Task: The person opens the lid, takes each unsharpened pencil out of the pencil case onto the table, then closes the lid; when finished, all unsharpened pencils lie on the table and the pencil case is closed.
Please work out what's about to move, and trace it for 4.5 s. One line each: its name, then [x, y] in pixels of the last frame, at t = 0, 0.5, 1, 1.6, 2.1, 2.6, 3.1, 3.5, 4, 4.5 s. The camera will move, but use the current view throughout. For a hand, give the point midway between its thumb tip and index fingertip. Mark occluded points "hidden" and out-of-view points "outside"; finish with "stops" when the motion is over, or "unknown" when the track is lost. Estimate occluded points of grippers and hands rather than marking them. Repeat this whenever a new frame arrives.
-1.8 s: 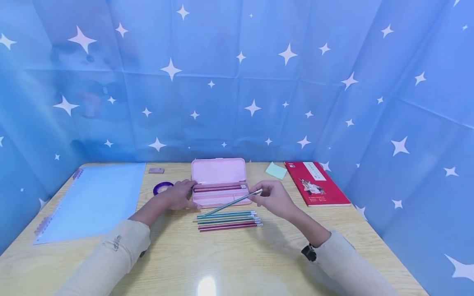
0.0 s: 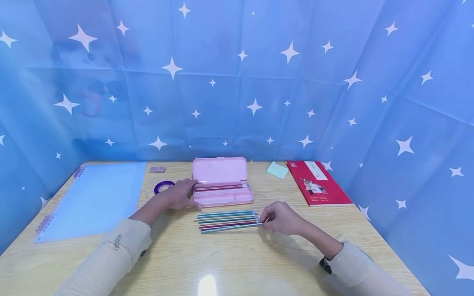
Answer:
right hand: [266, 226] [268, 227] [269, 227] [269, 227] [267, 222] [267, 214] [256, 198] [248, 189] stops

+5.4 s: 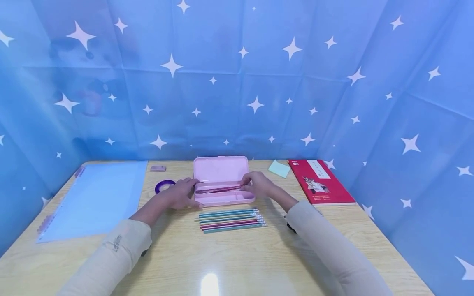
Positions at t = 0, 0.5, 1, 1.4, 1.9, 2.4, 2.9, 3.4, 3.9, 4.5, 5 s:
red pencil: [223, 188] [224, 183] [225, 184] [232, 188] [239, 204] [240, 221] [241, 224] [239, 229] stops
right hand: [247, 188] [241, 182] [245, 180] [254, 183] [262, 196] [263, 213] [267, 220] [271, 227] [271, 229] [271, 228] [264, 210]

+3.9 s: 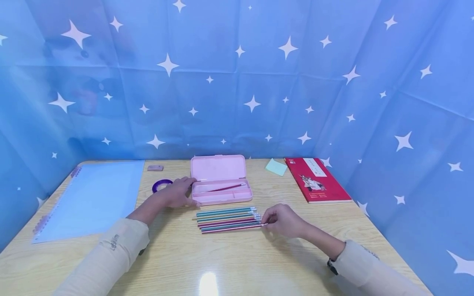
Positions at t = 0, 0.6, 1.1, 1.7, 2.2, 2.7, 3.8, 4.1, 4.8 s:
right hand: [268, 227] [268, 226] [261, 208] [250, 186] [245, 185] [245, 186] [238, 181] [237, 182] [247, 183]

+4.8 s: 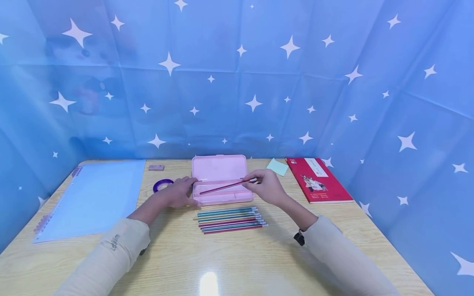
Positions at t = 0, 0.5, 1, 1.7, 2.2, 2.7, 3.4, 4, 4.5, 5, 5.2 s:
red pencil: [229, 186] [232, 204] [237, 224] [235, 230] stops
right hand: [248, 183] [253, 200] [260, 216] [266, 228] [271, 229] [274, 230] [272, 228] [265, 202] [254, 187] [251, 183] [251, 183]

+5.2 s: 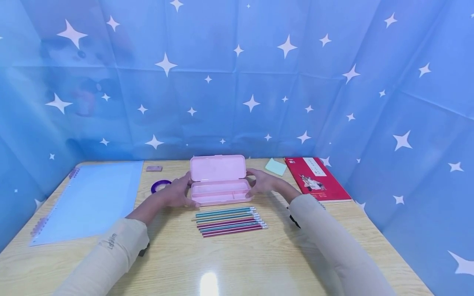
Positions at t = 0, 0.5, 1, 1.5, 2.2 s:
pink pencil case: [220, 181] [219, 181] [220, 181] [222, 190] [221, 191]

